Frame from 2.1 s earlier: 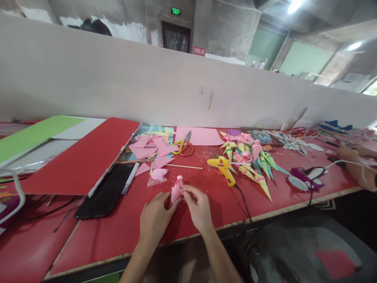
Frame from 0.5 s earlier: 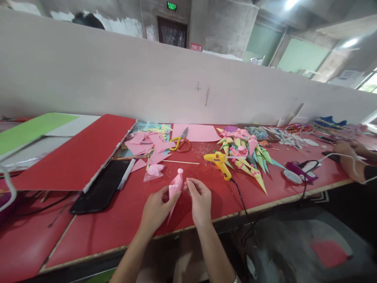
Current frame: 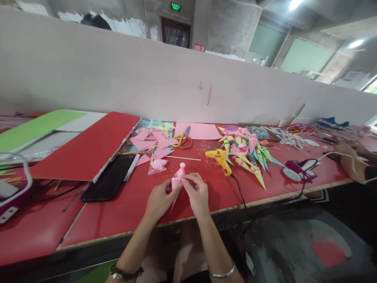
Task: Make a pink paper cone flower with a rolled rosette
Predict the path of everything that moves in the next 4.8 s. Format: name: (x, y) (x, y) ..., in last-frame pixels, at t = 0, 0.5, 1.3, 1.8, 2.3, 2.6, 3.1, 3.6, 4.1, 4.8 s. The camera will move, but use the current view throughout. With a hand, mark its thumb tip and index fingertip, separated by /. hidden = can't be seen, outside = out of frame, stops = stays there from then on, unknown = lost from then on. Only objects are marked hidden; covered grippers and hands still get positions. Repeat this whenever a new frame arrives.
pink paper cone flower: (177, 182) (178, 182) (179, 182) (180, 182) (183, 179) (183, 178) (185, 177) (183, 173) (183, 181) (178, 179)
left hand: (181, 184)/(178, 188) (181, 185)/(180, 187) (184, 189)/(180, 189) (184, 189)/(180, 190) (186, 194)/(184, 197) (187, 193)/(187, 196) (187, 196)/(187, 199) (165, 180)/(168, 178) (170, 180)/(173, 171) (175, 182)/(180, 181)
right hand: (184, 179)/(181, 178) (185, 179)/(181, 178) (183, 180)/(176, 175) (183, 180)/(178, 175) (184, 179)/(180, 177) (182, 180)/(180, 173) (182, 179)/(182, 174) (179, 179)/(183, 173) (181, 181)/(180, 172) (176, 186)/(172, 187)

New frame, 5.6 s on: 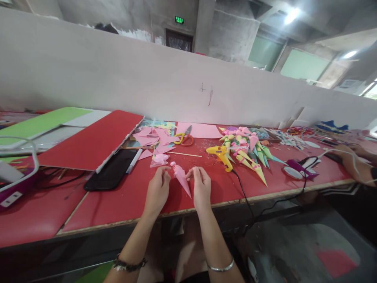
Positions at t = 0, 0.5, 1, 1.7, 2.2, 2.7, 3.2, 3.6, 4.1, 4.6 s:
left hand: (168, 173)/(171, 171) (182, 177)/(172, 170) (183, 179)/(178, 174) (182, 179)/(178, 175) (184, 180)/(179, 176) (185, 180)/(180, 177) (186, 182)/(180, 178) (186, 182)/(181, 178) (185, 181)/(181, 175) (164, 168)/(170, 160)
right hand: (195, 167)/(189, 174) (192, 169)/(189, 166) (187, 169)/(183, 167) (190, 169)/(187, 169) (188, 170)/(187, 170) (187, 172)/(185, 171) (188, 171)/(185, 171) (187, 170)/(186, 170) (188, 171)/(185, 170) (181, 175)/(178, 174)

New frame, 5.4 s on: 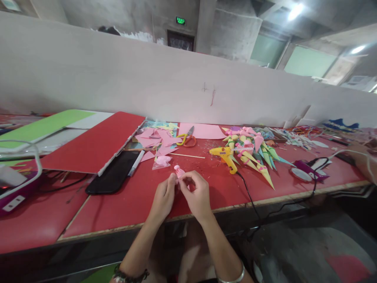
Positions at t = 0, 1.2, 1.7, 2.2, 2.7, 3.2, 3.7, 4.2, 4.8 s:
pink paper cone flower: (181, 175) (183, 183) (183, 183) (185, 183) (182, 183) (178, 155) (174, 153) (172, 150) (173, 154)
left hand: (176, 175)/(178, 189) (186, 181)/(187, 185) (179, 177)/(178, 187) (180, 177)/(177, 172) (183, 186)/(176, 185) (182, 158)/(177, 152) (180, 158)/(172, 151) (180, 155)/(171, 148) (179, 154)/(178, 151)
right hand: (182, 180)/(179, 181) (207, 169)/(205, 166) (202, 173)/(199, 173) (197, 175)/(194, 181) (197, 175)/(195, 181) (195, 176)/(189, 176) (178, 141)/(177, 143) (177, 146)/(176, 146) (176, 149)/(175, 147)

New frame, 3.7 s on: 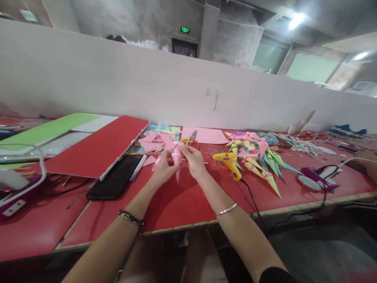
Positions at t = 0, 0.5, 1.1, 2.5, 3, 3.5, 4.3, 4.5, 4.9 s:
pink paper cone flower: (177, 159) (175, 156) (177, 160) (182, 166) (183, 173) stops
small clear bag of pink pieces: (157, 164) (157, 164) (157, 164) (157, 164) (164, 153) (163, 155) (155, 159) stops
left hand: (182, 163)/(174, 155) (182, 160)/(173, 153) (182, 159)/(181, 155) (185, 167)/(180, 156) (166, 153)/(172, 149) (163, 150)/(173, 148) (177, 154)/(177, 156) stops
right hand: (181, 146)/(179, 148) (179, 151)/(179, 151) (178, 154)/(178, 151) (178, 155)/(180, 155) (180, 157)/(182, 157) (171, 161)/(167, 161) (174, 157)/(172, 156) (175, 159)/(171, 156) (174, 156)/(173, 158)

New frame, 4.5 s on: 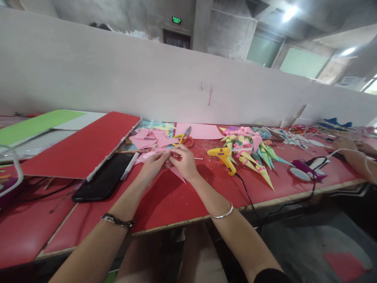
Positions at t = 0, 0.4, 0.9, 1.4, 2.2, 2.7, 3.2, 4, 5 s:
pink paper cone flower: (176, 171) (176, 171) (176, 171) (176, 171) (174, 168) (176, 155) (173, 152) stops
small clear bag of pink pieces: (145, 157) (145, 157) (136, 160) (140, 159) (139, 158) (145, 158) stops
left hand: (172, 153)/(172, 156) (171, 151)/(170, 155) (156, 150)/(153, 147) (157, 150)/(150, 155) (160, 149)/(152, 155) (164, 150)/(160, 149) (180, 165)/(177, 164) stops
right hand: (169, 156)/(164, 153) (168, 154)/(167, 156) (178, 144)/(176, 147) (171, 150)/(172, 155) (168, 159)/(167, 156) (171, 154)/(172, 146) (168, 152)/(169, 143) (175, 148)/(173, 145) (172, 148)/(169, 143)

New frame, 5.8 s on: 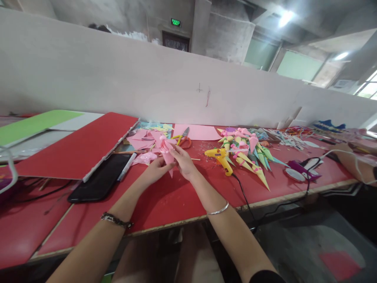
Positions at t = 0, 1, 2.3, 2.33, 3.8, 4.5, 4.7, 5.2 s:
pink paper cone flower: (168, 153) (161, 150) (155, 147) (155, 147) (159, 147) (165, 150) stops
left hand: (176, 164)/(175, 166) (169, 153)/(173, 156) (167, 151)/(164, 156) (167, 151)/(164, 156) (170, 154)/(166, 160) (173, 159)/(169, 164) (174, 160)/(169, 165) (175, 162)/(170, 167)
right hand: (168, 148)/(164, 143) (170, 151)/(167, 152) (166, 156)/(162, 152) (166, 155)/(162, 152) (173, 147)/(175, 150) (172, 147)/(169, 146) (170, 149)/(167, 146) (170, 149)/(167, 149)

